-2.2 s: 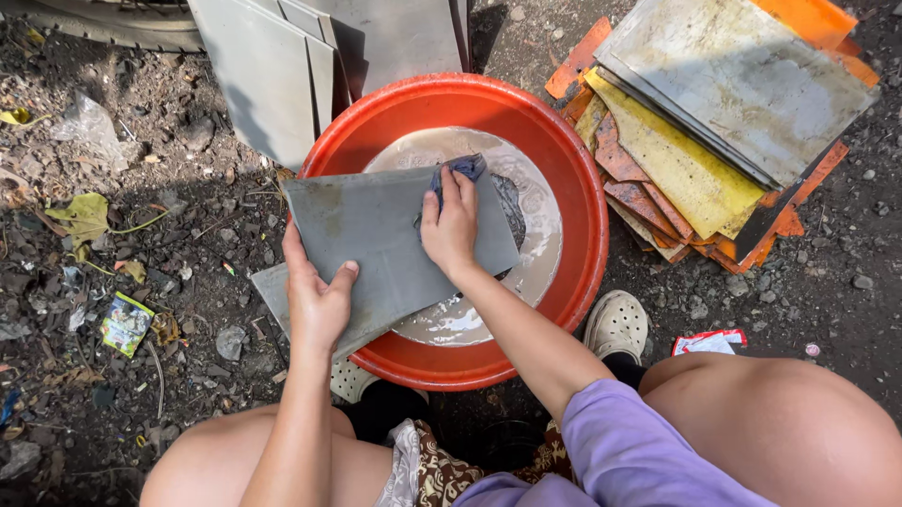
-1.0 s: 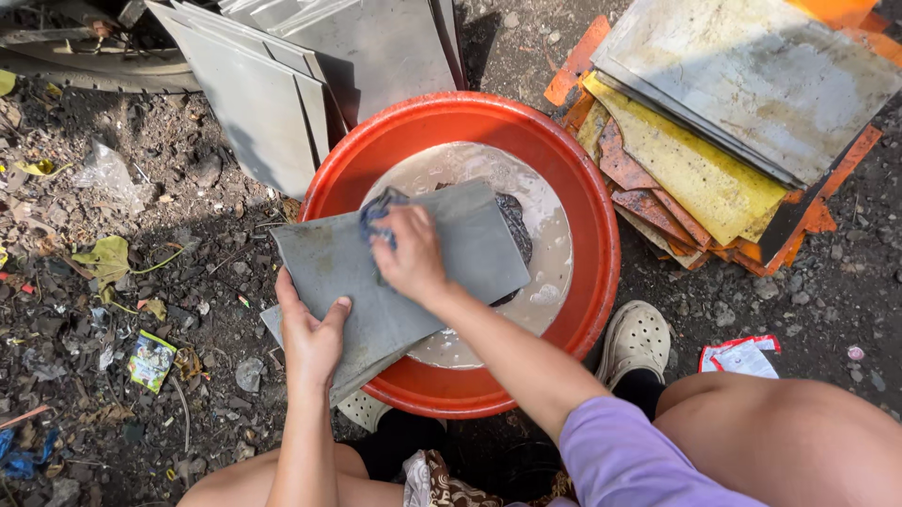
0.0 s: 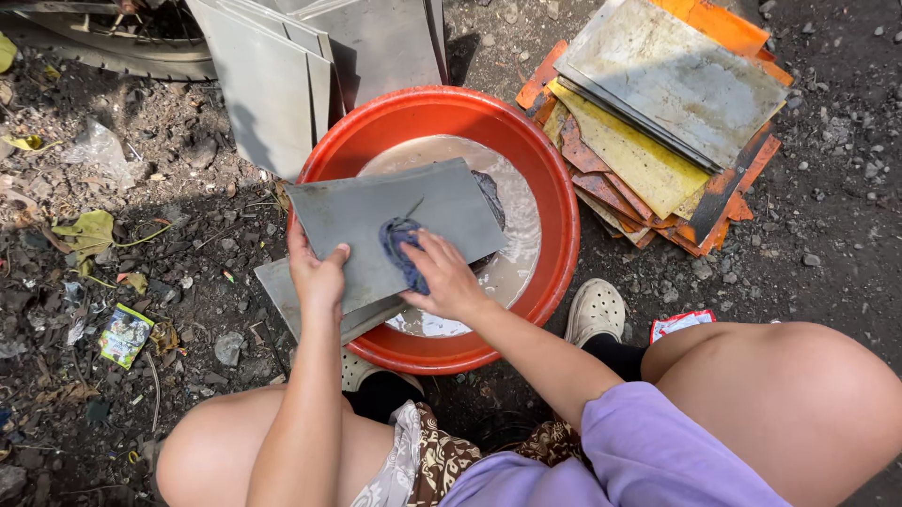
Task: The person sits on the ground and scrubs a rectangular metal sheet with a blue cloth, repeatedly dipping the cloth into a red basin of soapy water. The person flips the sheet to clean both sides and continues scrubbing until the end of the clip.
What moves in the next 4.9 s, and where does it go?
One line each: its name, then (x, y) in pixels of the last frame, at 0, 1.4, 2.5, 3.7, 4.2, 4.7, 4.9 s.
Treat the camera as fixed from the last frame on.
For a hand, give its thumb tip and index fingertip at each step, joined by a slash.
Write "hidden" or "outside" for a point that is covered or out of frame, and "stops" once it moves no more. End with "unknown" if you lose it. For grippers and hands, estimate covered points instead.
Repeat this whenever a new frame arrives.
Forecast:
gray rectangular metal sheet: (392, 230) (358, 206) (371, 239) stops
blue cloth: (402, 246) (531, 238) (418, 225) (456, 229) (457, 253) (475, 257) (439, 270)
left hand: (347, 247)/(301, 207) (310, 224)/(305, 219) (299, 229)/(310, 217) (343, 267)/(313, 267) (337, 257)/(301, 249) stops
right hand: (405, 299)/(408, 247) (511, 215)/(527, 203) (438, 205)/(402, 202) (462, 242)/(458, 221) (464, 256)/(453, 237) (479, 266)/(468, 253) (453, 274)/(442, 261)

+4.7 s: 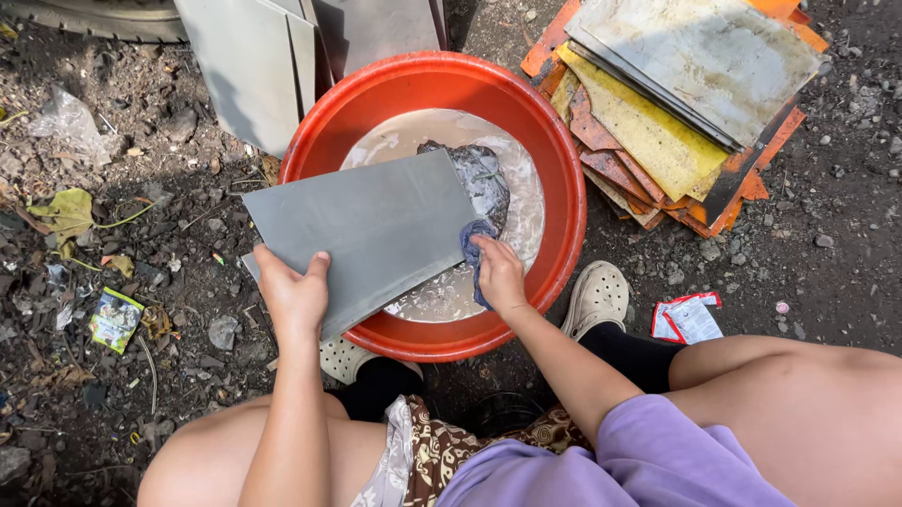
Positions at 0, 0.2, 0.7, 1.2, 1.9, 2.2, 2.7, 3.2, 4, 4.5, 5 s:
gray rectangular metal sheet: (364, 232) (360, 231) (361, 239) (371, 234) (369, 227) (365, 236) (377, 240) (370, 232) (381, 221) (370, 231) (371, 241)
blue cloth: (476, 246) (437, 261) (431, 253) (438, 206) (365, 209) (421, 174) (425, 176) (447, 181) (422, 215) (454, 233) (460, 235)
left hand: (320, 259)/(282, 250) (318, 252)/(280, 244) (325, 256)/(284, 238) (334, 255)/(268, 219) (333, 253)/(269, 223) (337, 260)/(283, 221) (341, 262)/(289, 222) (338, 262)/(283, 223) (340, 250)/(285, 212) (340, 252)/(286, 218) (340, 269)/(279, 238)
right hand: (481, 256)/(469, 241) (452, 265)/(440, 251) (438, 231)/(433, 218) (433, 197)/(433, 193) (378, 223)/(368, 198) (415, 169)/(411, 154) (421, 141)/(420, 145) (447, 179)/(443, 160) (429, 237)/(422, 216) (462, 229)/(454, 216) (464, 223)/(463, 222)

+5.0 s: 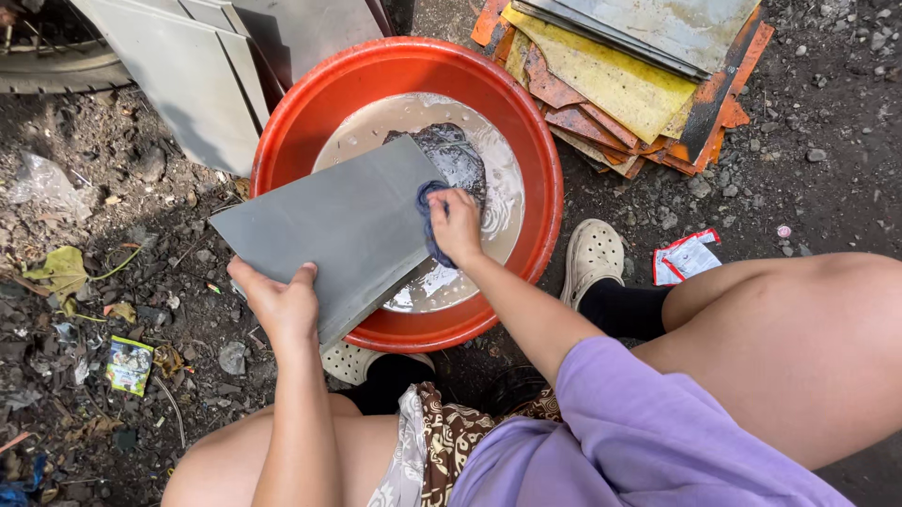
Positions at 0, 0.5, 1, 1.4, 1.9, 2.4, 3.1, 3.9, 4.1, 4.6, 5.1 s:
blue cloth: (430, 211) (462, 220) (471, 225) (438, 229) (449, 220) (465, 209) (404, 254) (352, 294) (398, 260) (440, 232) (320, 227)
left hand: (309, 265)/(242, 245) (314, 273)/(250, 256) (317, 270)/(251, 249) (322, 271)/(254, 245) (320, 267)/(256, 243) (322, 267)/(260, 245) (322, 274)/(263, 255) (293, 258)/(261, 248) (303, 263)/(262, 255) (313, 266)/(252, 251) (310, 263)/(262, 247)
right hand: (431, 199)/(430, 197) (458, 204)/(454, 204) (464, 205)/(472, 204) (436, 220)/(447, 220) (445, 206)/(460, 211) (457, 201)/(471, 209) (415, 247)/(431, 255) (351, 287)/(376, 291) (392, 249)/(411, 255) (435, 212)/(450, 219) (316, 211)/(302, 200)

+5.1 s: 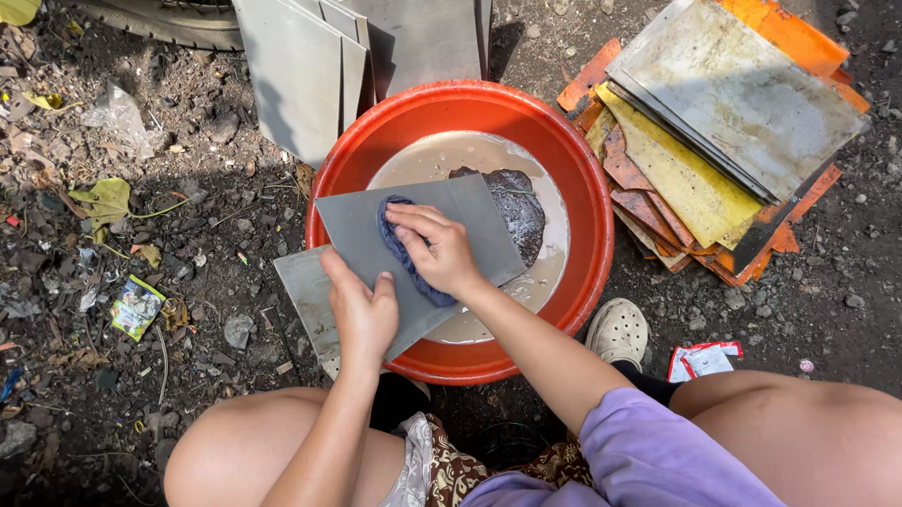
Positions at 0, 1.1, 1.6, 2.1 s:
gray rectangular metal sheet: (416, 253) (420, 255) (418, 253) (509, 223)
blue cloth: (402, 242) (426, 309) (544, 322) (645, 280)
left hand: (383, 274)/(343, 246) (375, 261)/(341, 238) (389, 267)/(370, 240) (414, 227)/(424, 212)
right hand: (403, 227)/(394, 213) (437, 304)/(421, 297) (563, 297)/(558, 291) (668, 252)/(655, 248)

